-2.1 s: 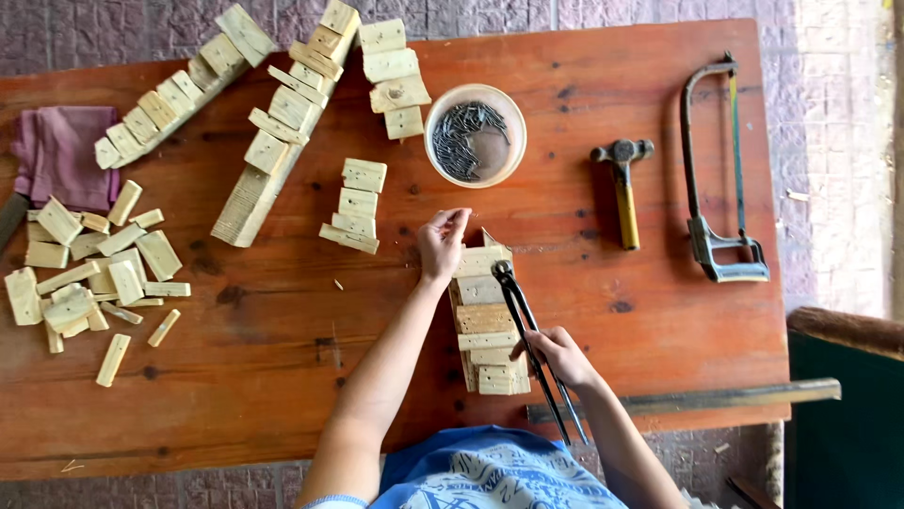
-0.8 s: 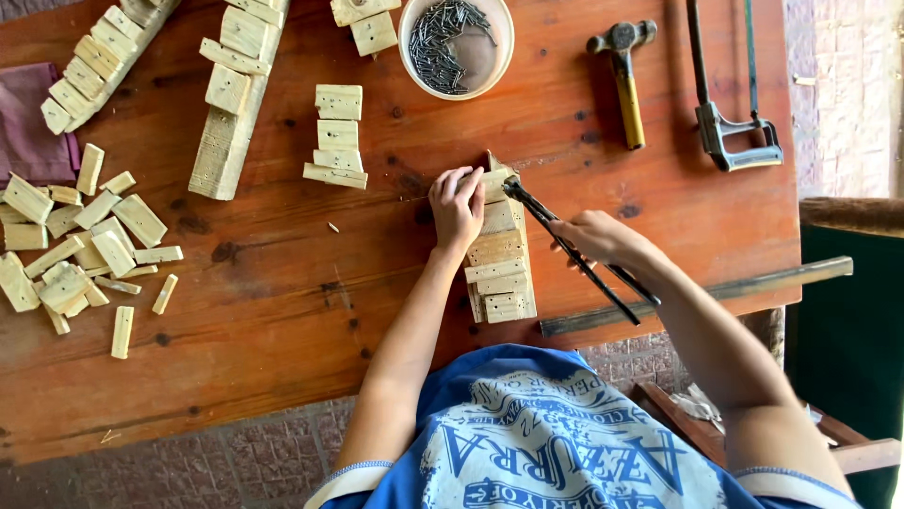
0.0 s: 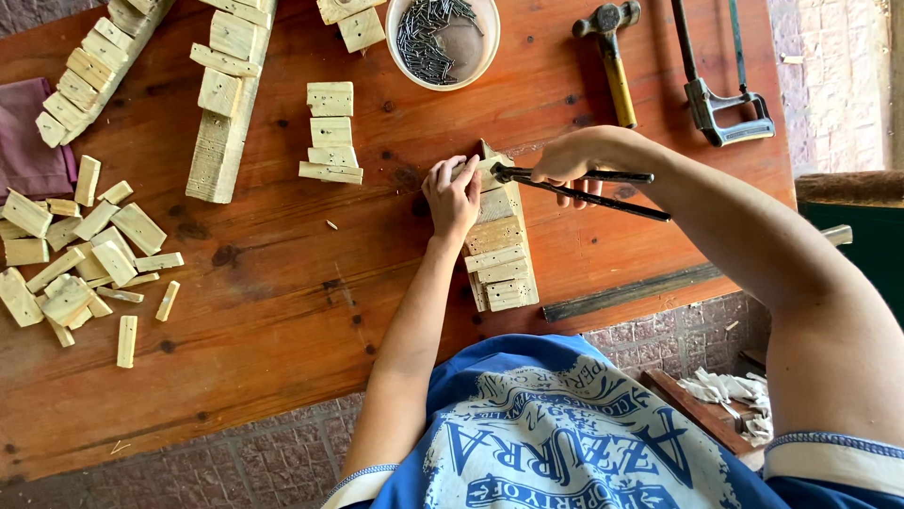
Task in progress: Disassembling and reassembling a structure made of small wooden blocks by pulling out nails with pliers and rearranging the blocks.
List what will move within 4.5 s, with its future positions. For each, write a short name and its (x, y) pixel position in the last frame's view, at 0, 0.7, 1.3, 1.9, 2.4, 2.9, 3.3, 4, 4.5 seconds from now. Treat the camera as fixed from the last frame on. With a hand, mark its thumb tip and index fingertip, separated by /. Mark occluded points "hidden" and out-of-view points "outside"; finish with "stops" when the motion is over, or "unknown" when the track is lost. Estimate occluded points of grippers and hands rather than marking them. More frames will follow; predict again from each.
long black pincer pliers: (572, 185) (555, 183) (523, 170) (571, 189) (559, 192) (566, 182) (568, 186) (545, 195) (550, 223)
right hand: (538, 183)/(549, 191) (514, 179)/(532, 183) (499, 175)/(511, 180) (531, 185)/(561, 198) (512, 185)/(534, 181) (517, 181)/(544, 176) (526, 180)/(548, 175) (508, 184)/(519, 182) (529, 207)/(531, 218)

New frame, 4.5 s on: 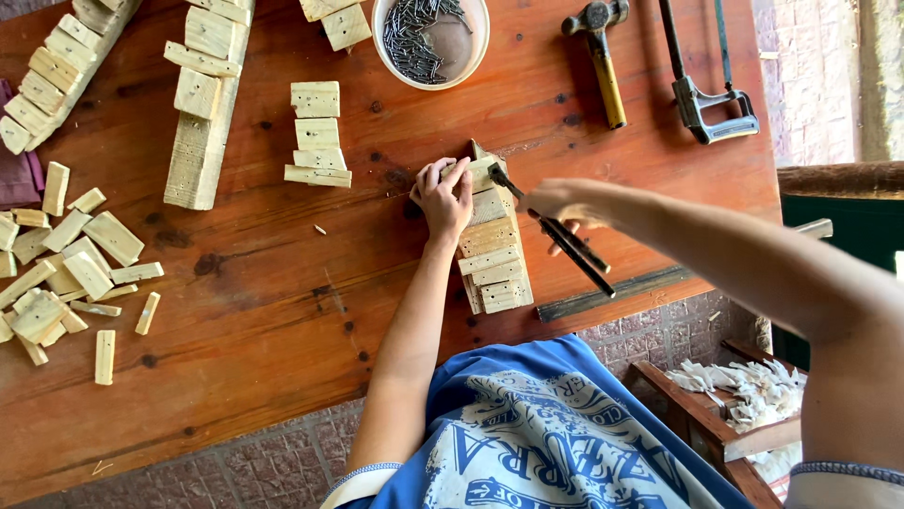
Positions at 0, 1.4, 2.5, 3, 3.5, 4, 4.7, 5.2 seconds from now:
long black pincer pliers: (547, 223) (558, 220) (542, 211) (548, 194) (542, 176) (538, 232) (539, 210) (537, 242)
right hand: (525, 207)/(528, 218) (530, 212)/(548, 229) (510, 201)/(521, 220) (517, 181)/(536, 191) (511, 167)/(527, 168) (521, 209)/(532, 229) (512, 186)/(524, 205) (521, 217)/(527, 237)

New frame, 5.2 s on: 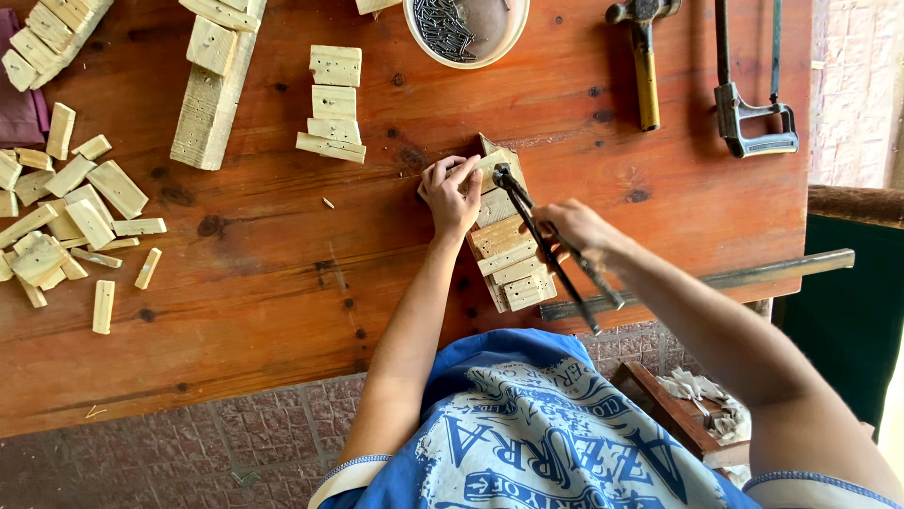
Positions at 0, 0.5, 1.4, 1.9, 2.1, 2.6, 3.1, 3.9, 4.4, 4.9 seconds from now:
long black pincer pliers: (551, 240) (567, 248) (569, 203) (571, 207) (570, 208) (571, 208) (568, 208) (609, 202) (592, 259) (567, 260)
right hand: (538, 212)/(541, 233) (556, 230)/(562, 254) (531, 187)/(540, 189) (532, 191)/(550, 210) (533, 191)/(550, 208) (534, 195)/(553, 212) (526, 193)/(546, 209) (589, 185)/(608, 202) (590, 246)/(602, 274) (555, 259)/(541, 262)

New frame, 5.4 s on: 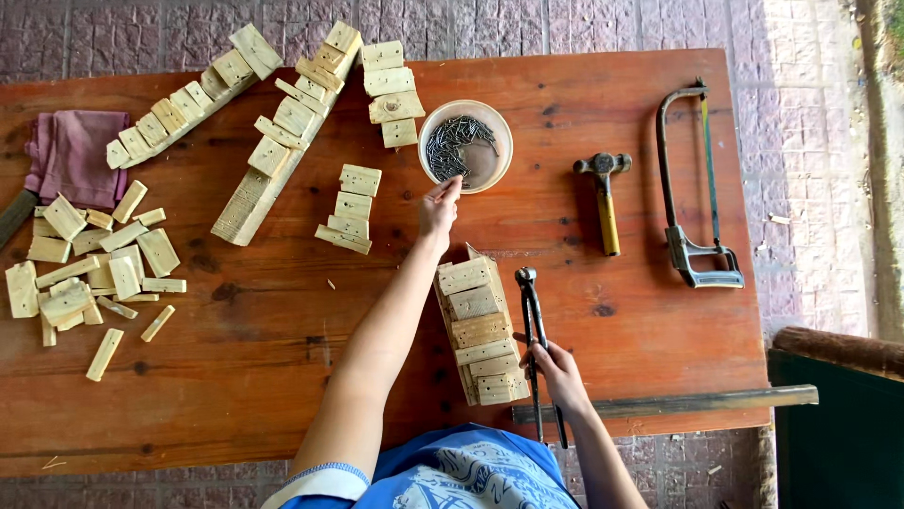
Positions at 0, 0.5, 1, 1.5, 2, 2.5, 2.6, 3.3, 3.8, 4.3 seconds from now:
long black pincer pliers: (538, 346) (530, 342) (506, 343) (501, 308) (479, 297) (499, 293) (508, 295) (501, 286) (490, 288) (492, 288)
left hand: (460, 180)/(461, 179) (445, 225)/(445, 217) (438, 297)/(429, 276) stops
right hand: (535, 342)/(523, 353) (527, 338)/(521, 359) (490, 327)/(496, 348) (469, 299)/(487, 310) (447, 289)/(461, 294) (469, 286)/(489, 304) (483, 285)/(499, 308) (463, 287)/(485, 288) (453, 286)/(477, 287) (454, 284)/(478, 283)

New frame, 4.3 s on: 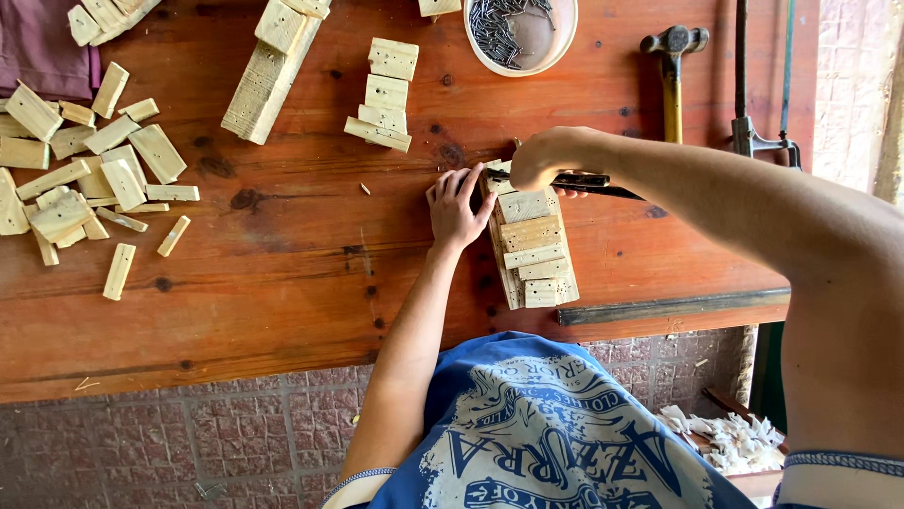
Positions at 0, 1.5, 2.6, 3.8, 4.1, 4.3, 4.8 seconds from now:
long black pincer pliers: (562, 180) (600, 219) (611, 230) (610, 212) (612, 219) (620, 215) (655, 151)
left hand: (494, 192)/(481, 164) (497, 181)/(494, 172) (517, 84)/(514, 80) (588, 177)/(573, 166) (602, 189)/(608, 199) (601, 176)/(618, 193) (623, 221)/(611, 207)
right hand: (522, 175)/(542, 176) (574, 203)/(600, 227) (592, 209)/(606, 244) (595, 229)/(590, 231) (608, 255)/(627, 224) (610, 283)/(609, 267) (625, 222)/(635, 225)

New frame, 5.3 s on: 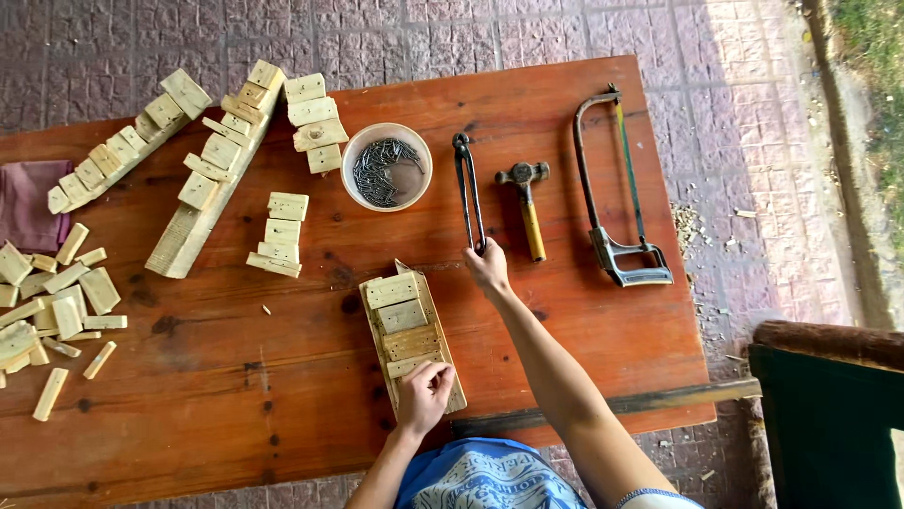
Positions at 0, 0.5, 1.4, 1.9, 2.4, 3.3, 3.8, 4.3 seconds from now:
long black pincer pliers: (469, 191) (469, 196) (468, 219) stops
small square wooden block with holes: (430, 404) (430, 404) (430, 404) (422, 404) (428, 406) (318, 430) (234, 457) (218, 462)
left hand: (453, 369)/(453, 370) (413, 364)/(414, 365) (379, 363)/(375, 345) (389, 400)/(387, 398) (406, 422)/(405, 414) (308, 449)/(312, 449) (226, 483)/(235, 475) (218, 486)/(227, 481)
right hand: (466, 251)/(477, 254) (464, 256)/(486, 262) (447, 381)/(451, 371) (441, 407)/(442, 398) (435, 420)/(436, 408) (322, 436)/(314, 427) (231, 462)/(219, 451) (216, 473)/(202, 463)

